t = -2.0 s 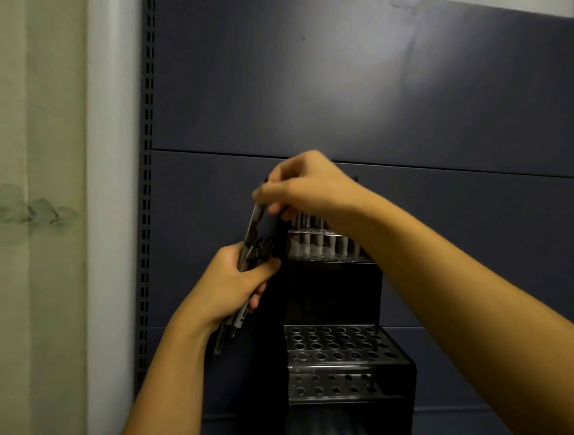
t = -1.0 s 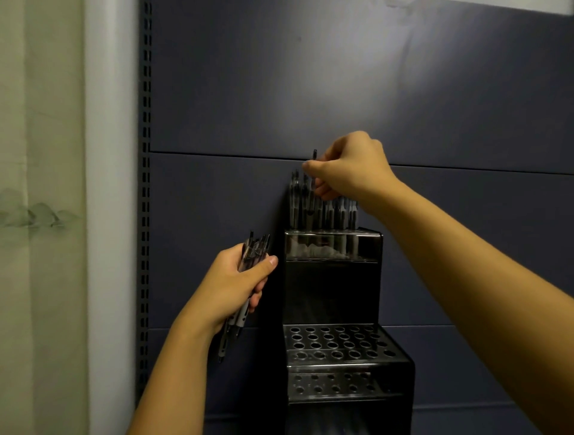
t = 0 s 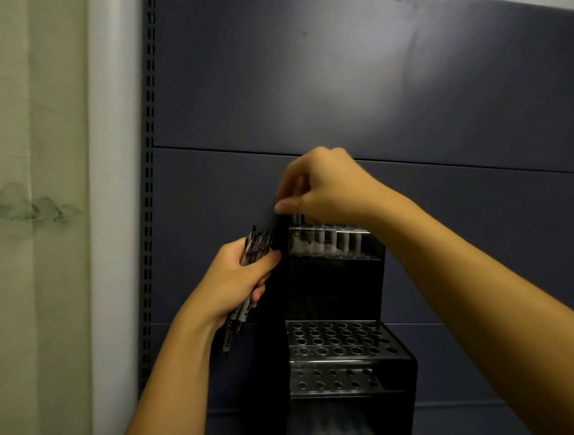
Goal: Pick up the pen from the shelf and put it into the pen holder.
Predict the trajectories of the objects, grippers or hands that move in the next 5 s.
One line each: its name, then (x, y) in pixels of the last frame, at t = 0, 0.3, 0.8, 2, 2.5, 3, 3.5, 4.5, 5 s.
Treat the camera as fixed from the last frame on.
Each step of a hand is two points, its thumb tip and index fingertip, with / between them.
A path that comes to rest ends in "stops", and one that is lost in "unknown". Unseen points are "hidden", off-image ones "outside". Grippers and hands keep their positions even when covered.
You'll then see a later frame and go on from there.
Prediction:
black and grey pen: hidden hidden (261, 242) (333, 181) (326, 209) (328, 209) hidden hidden hidden
black and grey pen: hidden hidden hidden hidden hidden hidden (263, 255) (348, 180) (340, 203)
left hand: (280, 251)/(268, 261) (281, 252)/(272, 258) (281, 251)/(272, 258) (271, 238)/(267, 248) (278, 242)/(270, 251) (279, 240)/(271, 250) (284, 239)/(283, 244) (279, 238)/(273, 250) (281, 242)/(274, 251)
right hand: (274, 204)/(280, 195) (262, 248)/(259, 236) (265, 209)/(272, 206) (336, 147)/(344, 163) (326, 183)/(335, 196) (333, 188)/(354, 194) (263, 228)/(279, 232) (350, 145)/(353, 148) (338, 173)/(342, 178)

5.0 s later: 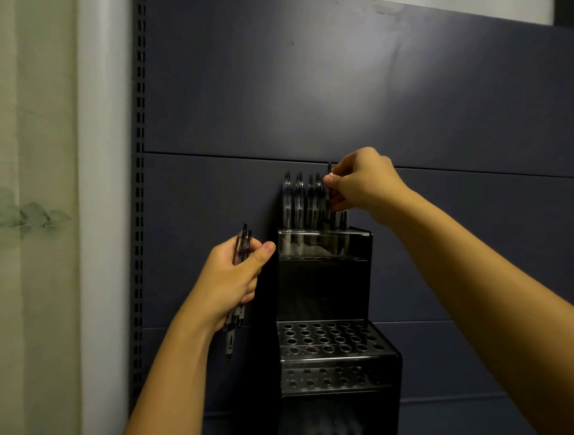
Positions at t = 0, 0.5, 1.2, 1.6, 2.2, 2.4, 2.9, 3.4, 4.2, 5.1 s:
first bunch of black and grey pens: (238, 285) (237, 286) (236, 289) (237, 292) (234, 289) (232, 288) (233, 292) (236, 292) (235, 292) (234, 300)
black and grey pen: hidden hidden hidden (246, 259) (325, 173) (346, 180) (340, 206) (341, 206) (338, 214) hidden
left hand: (271, 245)/(264, 254) (271, 245)/(264, 253) (278, 255)/(277, 261) (280, 254)/(273, 256) (275, 254)/(254, 261) (261, 245)/(248, 261) (259, 256)/(248, 266) (261, 268)/(252, 264) (260, 266)/(251, 264) (266, 261)/(258, 262)
right hand: (326, 178)/(330, 183) (323, 191)/(333, 200) (252, 253)/(242, 235) (254, 242)/(249, 235) (328, 138)/(334, 140) (350, 148)/(355, 153) (340, 178)/(347, 181) (337, 181)/(349, 188) (338, 200)/(351, 205) (252, 209)/(266, 228)

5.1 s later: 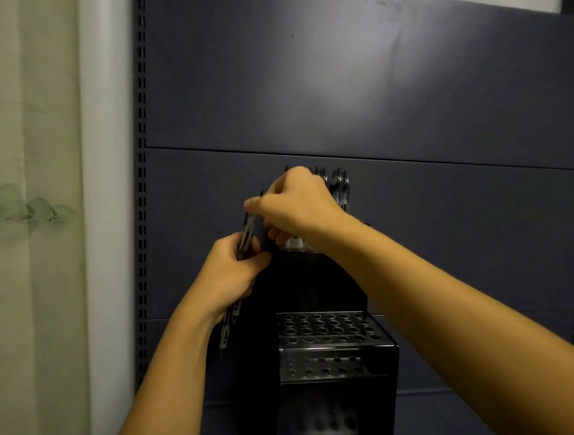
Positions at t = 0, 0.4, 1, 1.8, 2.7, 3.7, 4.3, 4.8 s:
black and grey pen: (248, 235) (297, 164) (352, 180) (351, 207) stops
left hand: (266, 254)/(258, 255) (267, 254)/(254, 256) (266, 254)/(254, 256) (266, 255)/(257, 255) (276, 257)/(273, 251) (271, 242)/(263, 234) (267, 245)/(260, 244) (267, 244)/(259, 248)
right hand: (252, 202)/(266, 222) (317, 133)/(313, 142) (357, 148)/(353, 156) (363, 186)/(368, 197) (253, 238)/(255, 231) (240, 233)/(260, 240) (240, 235)/(257, 241) (249, 234)/(256, 239)

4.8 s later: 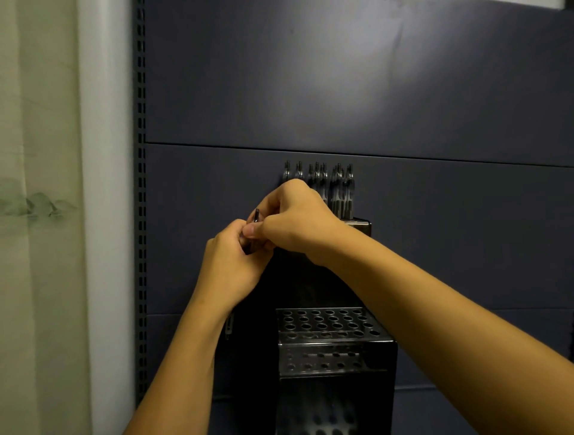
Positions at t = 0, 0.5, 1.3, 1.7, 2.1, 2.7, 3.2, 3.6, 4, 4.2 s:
black and grey pen: (249, 246) (247, 239) (290, 168) (295, 178) (291, 194) (289, 204) stops
black and grey pen: hidden hidden (226, 307) (227, 308) (231, 305) (221, 281) (224, 223) (237, 246) (302, 176) (316, 168)
left hand: (267, 240)/(259, 244) (270, 238)/(269, 228) (265, 255)/(262, 257) (268, 254)/(265, 258) (265, 250)/(262, 256) (247, 225)/(243, 228) (245, 154)/(229, 152) (251, 152)/(248, 155) (249, 210)/(247, 218) (257, 239)/(256, 246)
right hand: (249, 229)/(256, 235) (247, 218)/(246, 217) (302, 127)/(296, 128) (297, 146)/(293, 147) (287, 168)/(294, 163) (284, 182)/(300, 184) (215, 221)/(230, 231) (230, 237)/(238, 232) (296, 167)/(302, 167) (312, 159)/(320, 158)

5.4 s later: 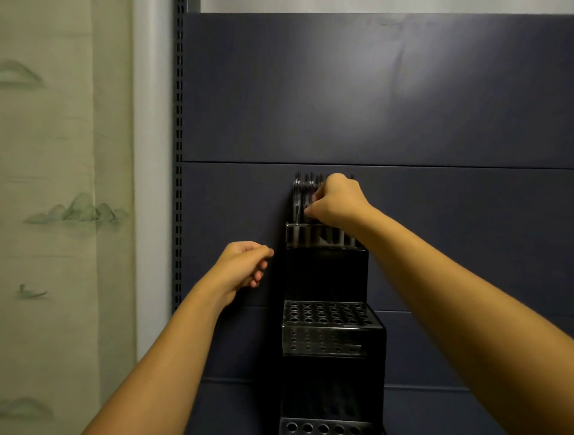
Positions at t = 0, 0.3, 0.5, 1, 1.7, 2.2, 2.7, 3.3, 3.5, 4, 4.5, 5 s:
left hand: (271, 254)/(270, 259) (273, 247)/(271, 257) (276, 244)/(272, 258) (301, 297)/(300, 295) outside outside outside outside outside outside outside outside
right hand: (315, 208)/(318, 205) (317, 213)/(323, 208) (329, 206)/(329, 202) (389, 314)/(388, 301) outside outside outside outside outside outside outside outside

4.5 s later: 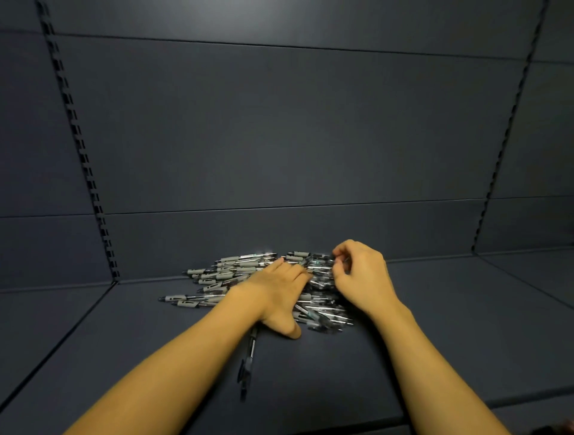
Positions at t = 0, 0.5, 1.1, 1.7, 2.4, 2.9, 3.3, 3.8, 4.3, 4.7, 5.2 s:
second bunch of black and grey pens: (283, 303) (284, 298) (278, 287) (267, 280) (82, 296) outside hidden outside outside outside outside
left hand: (300, 330)/(314, 270) (300, 317)/(298, 285) (295, 284)/(293, 269) (270, 277)/(271, 270) (95, 292)/(88, 283) outside unknown
right hand: (338, 262)/(333, 257) (342, 261)/(337, 256) (355, 256)/(349, 253) (355, 255)/(348, 252) (209, 254)/(205, 250) outside outside outside outside outside outside

